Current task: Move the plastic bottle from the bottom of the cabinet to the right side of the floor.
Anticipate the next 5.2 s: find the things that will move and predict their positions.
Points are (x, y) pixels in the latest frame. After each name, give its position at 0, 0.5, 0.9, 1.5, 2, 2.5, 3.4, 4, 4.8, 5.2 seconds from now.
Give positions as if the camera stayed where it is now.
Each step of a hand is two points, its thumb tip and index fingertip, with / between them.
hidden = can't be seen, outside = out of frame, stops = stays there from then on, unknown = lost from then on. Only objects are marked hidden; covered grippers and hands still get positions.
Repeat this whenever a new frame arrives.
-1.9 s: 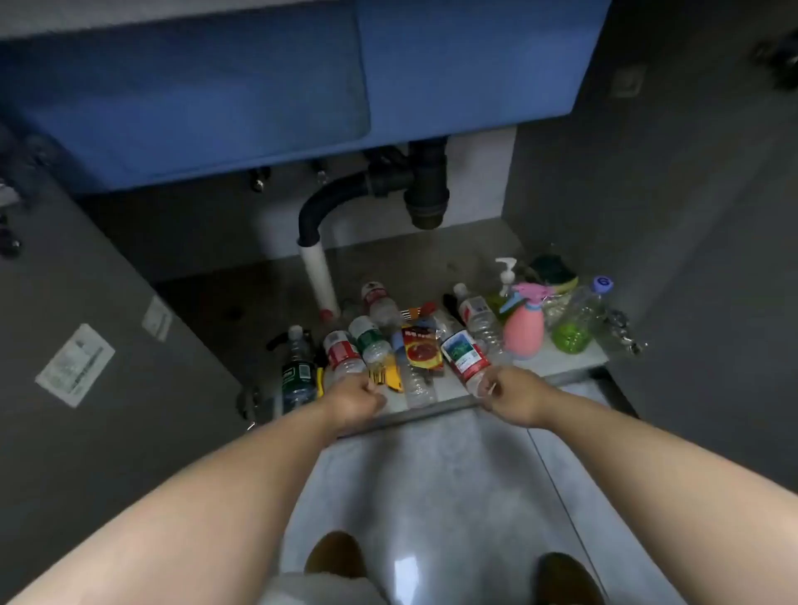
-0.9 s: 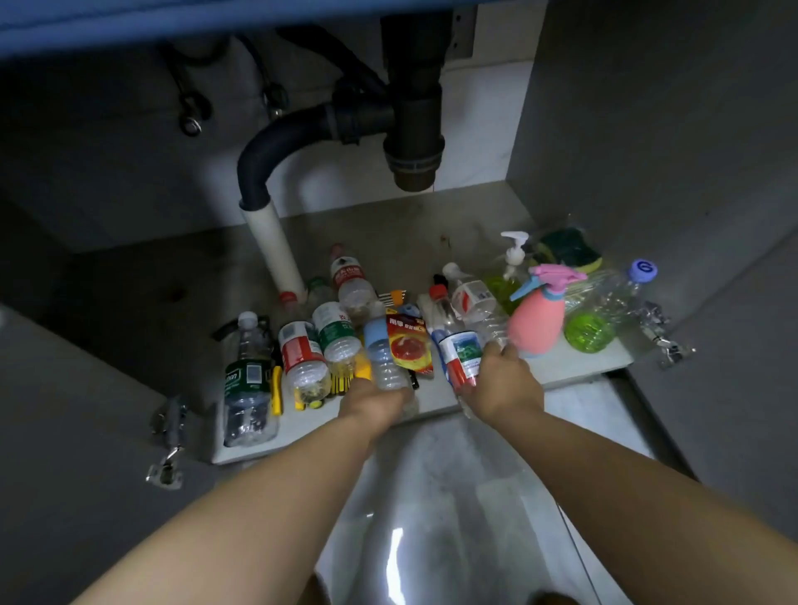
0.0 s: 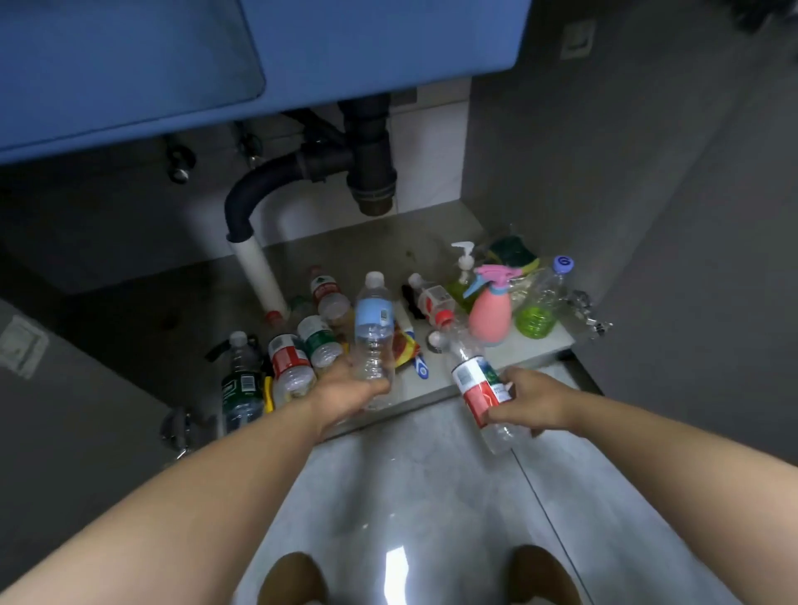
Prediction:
clear bottle with red cap and red label: (476, 383) (583, 447) (579, 410) (602, 416) stops
clear bottle with blue label: (374, 337) (503, 436) (507, 454) (552, 427) (549, 392) (555, 397) (565, 406) stops
clear bottle with white cap and white-orange label: (435, 303) (435, 303) (435, 303) (435, 303) (435, 303) (433, 303) (412, 308) (532, 449) (548, 414) (549, 411)
clear bottle with red cap and red label: (328, 294) (328, 294) (328, 294) (328, 294) (328, 294) (328, 294) (333, 277) (481, 392) (515, 434) (531, 430)
left hand: (389, 384)/(374, 369) (542, 508)/(508, 479) (546, 503)/(516, 485) (535, 500)/(514, 467) (411, 415)/(421, 406) (331, 348)/(300, 331) (351, 297)/(320, 271) (494, 419)/(466, 383) (541, 472)/(506, 427) (545, 462)/(516, 419)
right hand: (481, 414)/(490, 389) (590, 468)/(617, 467) (596, 452)/(602, 422) (545, 465)/(573, 452) (541, 417)/(548, 405) (430, 334)/(438, 305) (409, 332)/(424, 304) (529, 478)/(547, 440) (547, 465)/(561, 423) (571, 466)/(577, 428)

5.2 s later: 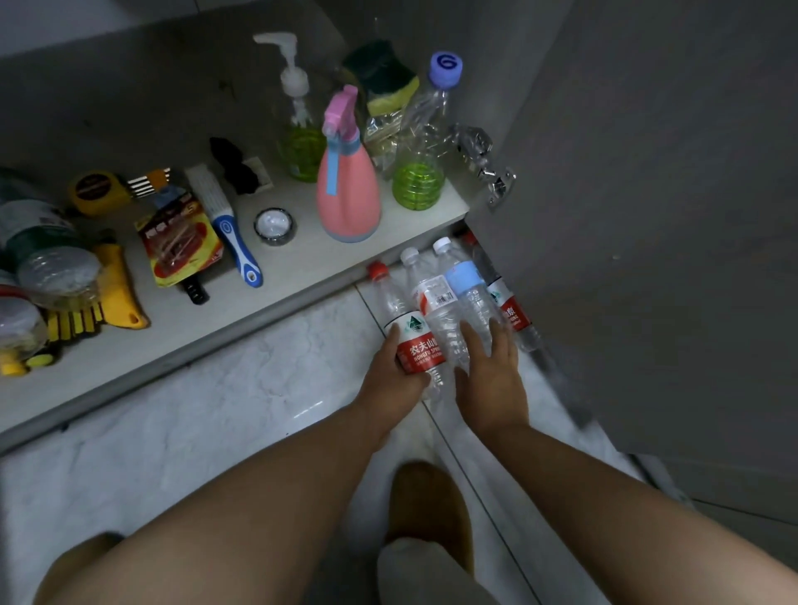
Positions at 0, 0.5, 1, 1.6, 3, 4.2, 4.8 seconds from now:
clear bottle with red cap and red label: (413, 334) (392, 332) stops
clear bottle with red cap and red label: (12, 312) (12, 312) (12, 312) outside (429, 311) hidden hidden
clear bottle with green cap and green-white label: (40, 240) (40, 240) (40, 240) (45, 227) (476, 300) (475, 293) (475, 293)
red and yellow battery package: (178, 238) (178, 238) (178, 238) (178, 238) (178, 238) (178, 238) (160, 234)
left hand: (430, 373)/(396, 322) (303, 379)/(319, 340) outside (5, 285)/outside (455, 343)/(415, 309) (111, 347)/(131, 327) outside
right hand: (461, 367)/(469, 321) (383, 373)/(364, 361) (61, 302)/(69, 283) (30, 268)/(99, 225) (487, 351)/(522, 332) (233, 345)/(220, 341) (160, 270)/(182, 206)

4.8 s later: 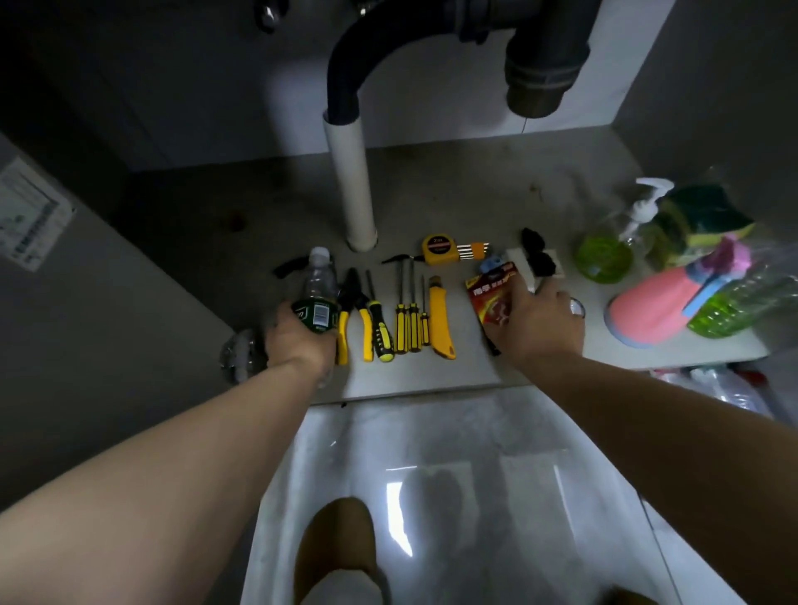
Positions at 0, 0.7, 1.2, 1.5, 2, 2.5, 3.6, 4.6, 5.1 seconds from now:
clear bottle with red cap and red label: (731, 462) (731, 462) (731, 462) (731, 462) (706, 430) (679, 447) (652, 459) (628, 465) (597, 461)
clear bottle with red cap and red label: hidden outside outside outside (737, 459) (628, 456) stops
clear bottle with white cap and dark green label: (315, 312) (666, 470) (792, 451) (783, 445) (733, 430) (733, 430) (733, 430) (692, 508) (655, 468)
red and yellow battery package: (494, 296) outside outside outside outside (765, 482) (631, 426) (572, 416) (548, 423)
left hand: (334, 328)/(295, 302) (680, 530)/(659, 479) outside/(759, 445) outside/(764, 439) (718, 462)/(657, 417) (681, 481)/(621, 420) (635, 475)/(635, 455) (590, 487)/(570, 427) (558, 468)/(547, 412)
right hand: (489, 323)/(520, 281) outside outside outside outside (752, 510)/outside (626, 455)/(665, 430) (708, 470)/(695, 456) (664, 536)/(654, 460)

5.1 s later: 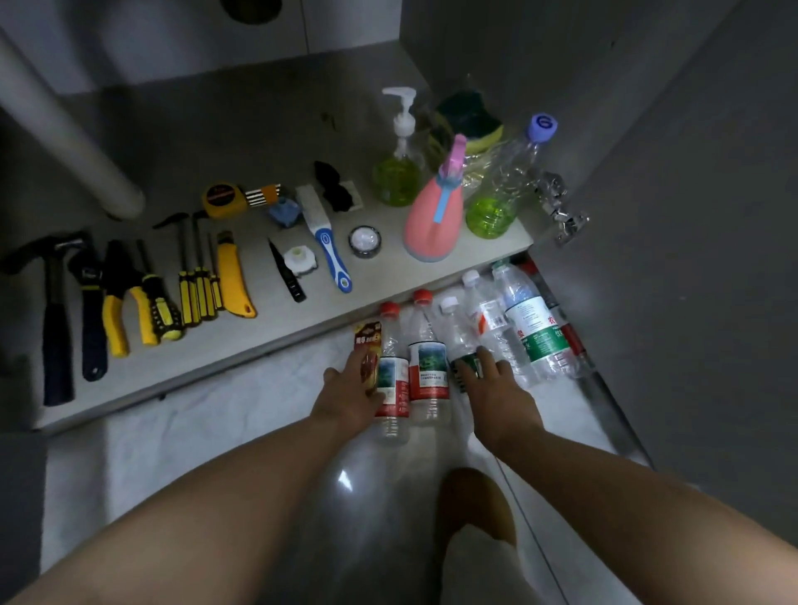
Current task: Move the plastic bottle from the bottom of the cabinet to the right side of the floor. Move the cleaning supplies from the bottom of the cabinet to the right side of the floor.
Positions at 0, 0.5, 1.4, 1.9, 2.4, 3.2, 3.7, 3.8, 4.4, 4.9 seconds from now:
clear bottle with red cap and red label: (391, 374) (401, 380) (442, 373) (436, 375) (430, 380) (403, 390) (403, 385) (404, 391) stops
clear bottle with white cap and dark green label: (465, 362) (468, 362) (493, 339) (491, 332) (485, 336) (467, 348) (462, 347) (463, 349) (477, 349) (477, 349)
red and yellow battery package: (368, 352) (375, 357) (421, 339) (434, 336) (423, 338) (394, 334) (394, 329) (402, 325) stops
pink spray bottle: (435, 212) (435, 212) (435, 212) (435, 212) (435, 212) (435, 212) (435, 212) (435, 212) (442, 198) (465, 235)
blue-capped bottle of green liquid: (506, 182) (506, 182) (506, 182) (506, 182) (506, 182) (506, 182) (506, 182) (506, 182) (501, 191) (551, 241)
left hand: (380, 389)/(368, 341) (403, 402)/(370, 358) (437, 383)/(422, 341) (429, 386)/(434, 330) (425, 391)/(427, 334) (406, 373)/(364, 326) (412, 373)/(369, 322) (410, 377)/(365, 322) (466, 226)/(428, 154) (481, 210)/(475, 185)
right hand: (474, 415)/(459, 356) (461, 413)/(492, 358) (489, 385)/(527, 340) (454, 378)/(473, 343) (459, 387)/(474, 352) (468, 410)/(482, 354) (472, 391)/(474, 343) (477, 376)/(474, 331) (520, 145)/(531, 98) (604, 201)/(616, 175)

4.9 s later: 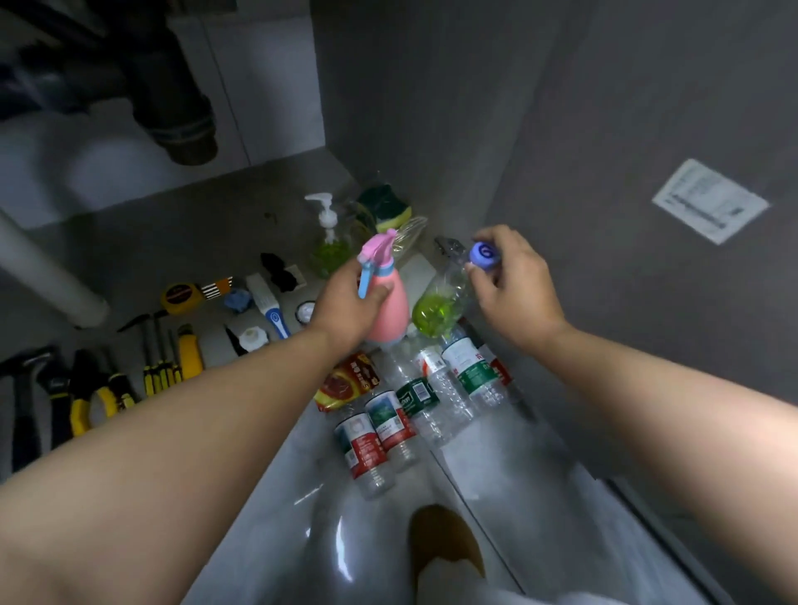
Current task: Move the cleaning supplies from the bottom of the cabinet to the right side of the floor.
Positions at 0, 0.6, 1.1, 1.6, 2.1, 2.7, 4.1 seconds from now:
pink spray bottle: (385, 298) (464, 396) (454, 437) (519, 478) (544, 471) stops
blue-capped bottle of green liquid: (449, 294) (542, 459) (517, 425) (520, 419) stops
pump bottle of green soap: (329, 244) (329, 244) (329, 244) (329, 244) (329, 244) (329, 244) (446, 412)
left hand: (388, 279)/(382, 261) (488, 374)/(476, 351) (483, 420)/(474, 403) (525, 483)/(524, 420) (375, 427)/(391, 425) (351, 374)/(362, 369) (468, 453)/(444, 378)
right hand: (470, 262)/(474, 243) (579, 450)/(570, 437) (551, 439)/(552, 400) (507, 511)/(531, 464) (549, 492)/(577, 476) (418, 401)/(417, 404) (454, 338)/(455, 336)

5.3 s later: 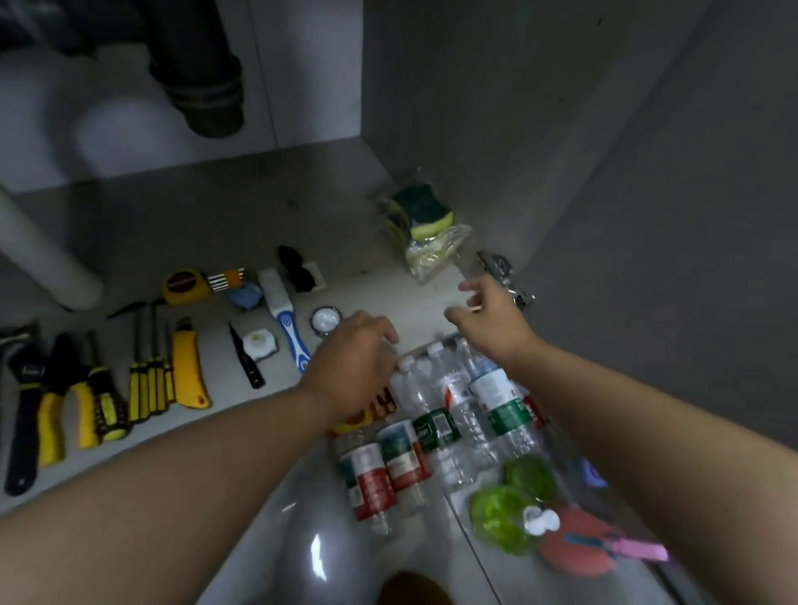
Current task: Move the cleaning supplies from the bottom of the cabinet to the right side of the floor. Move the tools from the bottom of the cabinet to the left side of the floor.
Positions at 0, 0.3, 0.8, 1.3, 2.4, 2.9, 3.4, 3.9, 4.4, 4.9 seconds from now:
bag of green and yellow sponges: (424, 223) (413, 217) (410, 234) (374, 270) outside (445, 540) (442, 558) stops
small roll of black tape: (325, 321) (325, 321) (325, 321) (325, 321) (325, 321) (325, 321) (325, 321) (325, 321) (315, 326) (283, 431)
left hand: (391, 356)/(401, 347) (350, 306)/(358, 299) (332, 270)/(344, 264) (369, 254)/(365, 257) (413, 553)/(410, 530) (306, 522)/(314, 507) (201, 520)/(225, 492) (43, 484)/(57, 437) (111, 426)/(95, 396) (103, 439)/(91, 401)
right hand: (449, 312)/(458, 293) (391, 226)/(433, 196) (392, 225)/(434, 232) (360, 279)/(356, 278) outside (438, 553)/(450, 563) (436, 531)/(467, 538) (237, 456)/(246, 439) (305, 356)/(301, 311) (268, 466)/(267, 426)

